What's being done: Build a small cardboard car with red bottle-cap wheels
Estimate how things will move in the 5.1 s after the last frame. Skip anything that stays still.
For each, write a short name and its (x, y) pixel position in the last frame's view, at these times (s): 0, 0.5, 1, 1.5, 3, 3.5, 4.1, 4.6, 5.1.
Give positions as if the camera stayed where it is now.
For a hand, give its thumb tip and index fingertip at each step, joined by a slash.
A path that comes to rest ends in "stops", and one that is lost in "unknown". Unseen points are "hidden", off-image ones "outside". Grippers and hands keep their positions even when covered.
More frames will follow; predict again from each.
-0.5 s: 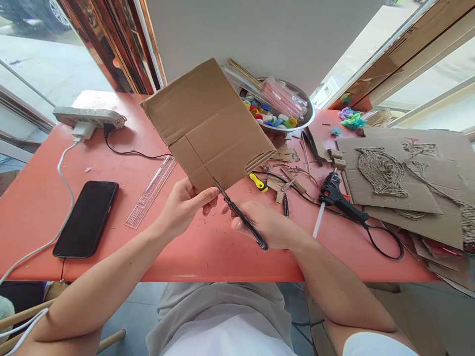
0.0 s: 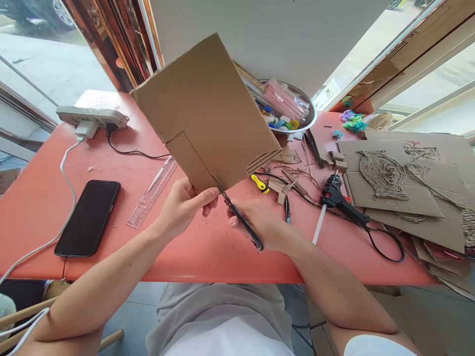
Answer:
large cardboard sheet: (206, 111) (191, 111) (195, 115) (199, 112) (202, 120) (201, 120) (206, 123) (206, 122) (212, 139)
left hand: (232, 190)/(210, 203) (209, 172)/(202, 199) (215, 178)/(206, 209) (220, 183)/(208, 211) (216, 182)/(202, 213) (217, 181)/(198, 212) (222, 183)/(208, 218) (206, 178)/(195, 205) (205, 170)/(196, 197)
right hand: (213, 214)/(234, 222) (213, 216)/(239, 223) (214, 220)/(237, 225) (220, 220)/(236, 224) (212, 227)/(242, 229) (208, 225)/(237, 231) (213, 226)/(245, 223) (207, 224)/(242, 228) (225, 221)/(241, 229)

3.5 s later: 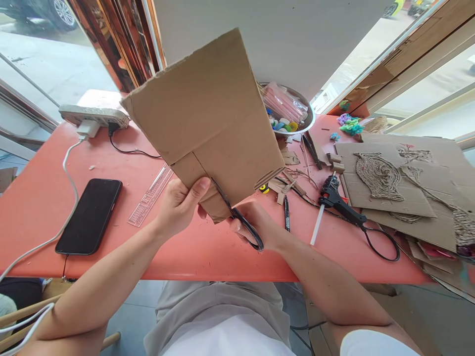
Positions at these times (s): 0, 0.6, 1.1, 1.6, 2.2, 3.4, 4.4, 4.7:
large cardboard sheet: (206, 121) (210, 123) (210, 122) (215, 139) (211, 141) (210, 137) (211, 142) (215, 142)
left hand: (221, 179)/(200, 210) (225, 182)/(210, 217) (211, 176)/(197, 204) (209, 169)/(198, 196) (211, 165)/(194, 192) (208, 166)/(194, 192) (216, 169)/(198, 200) (217, 168)/(200, 192)
right hand: (212, 222)/(238, 230) (216, 223)/(246, 222) (210, 221)/(243, 226) (228, 218)/(242, 227) (236, 221)/(232, 231) (246, 217)/(243, 234) (227, 217)/(240, 229) (234, 214)/(238, 228)

